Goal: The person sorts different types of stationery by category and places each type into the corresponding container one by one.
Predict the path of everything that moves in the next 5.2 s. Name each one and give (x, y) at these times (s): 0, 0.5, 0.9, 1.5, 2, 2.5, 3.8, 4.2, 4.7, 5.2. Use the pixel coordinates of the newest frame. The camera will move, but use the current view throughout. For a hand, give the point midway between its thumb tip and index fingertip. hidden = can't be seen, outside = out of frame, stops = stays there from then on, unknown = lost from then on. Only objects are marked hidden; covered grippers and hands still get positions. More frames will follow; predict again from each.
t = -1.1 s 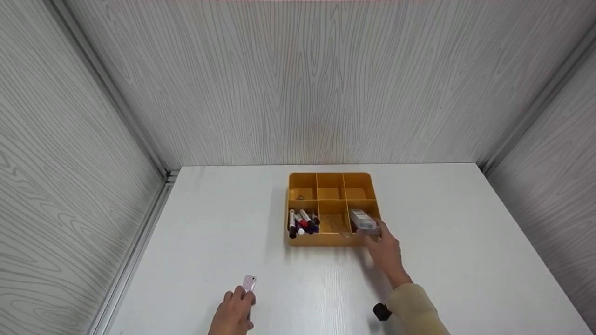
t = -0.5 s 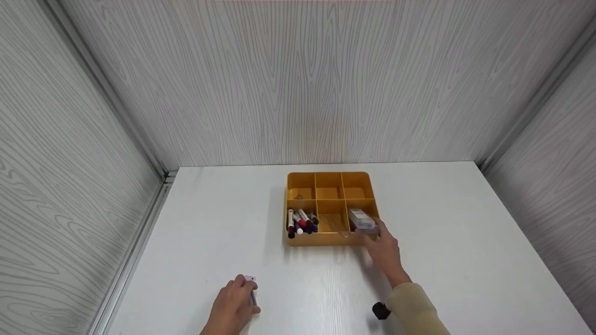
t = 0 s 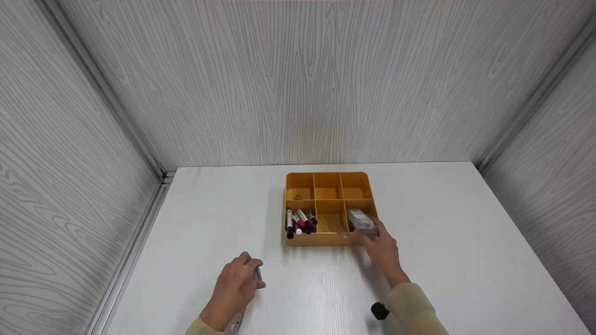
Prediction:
small purple eraser: (259, 274) (271, 251) (283, 231) hidden hidden hidden hidden (298, 197) stops
left hand: (260, 271) (272, 248) (284, 228) (302, 207) (304, 195) (302, 186) (295, 192) (291, 196) (280, 220) (261, 244)

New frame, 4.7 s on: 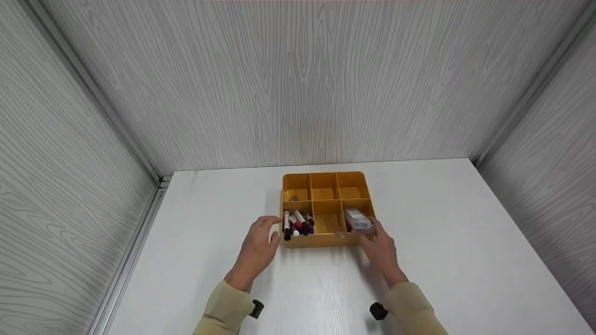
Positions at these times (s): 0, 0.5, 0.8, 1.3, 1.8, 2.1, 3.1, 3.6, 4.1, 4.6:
pink ruler: (239, 315) (239, 315) (239, 315) (242, 298) (250, 300) (250, 297) (275, 284) (301, 261) (320, 248) hidden
left hand: (277, 222) (258, 247) (251, 269) (236, 306) (240, 309) (240, 300) (272, 276) (303, 245) (322, 227) unknown

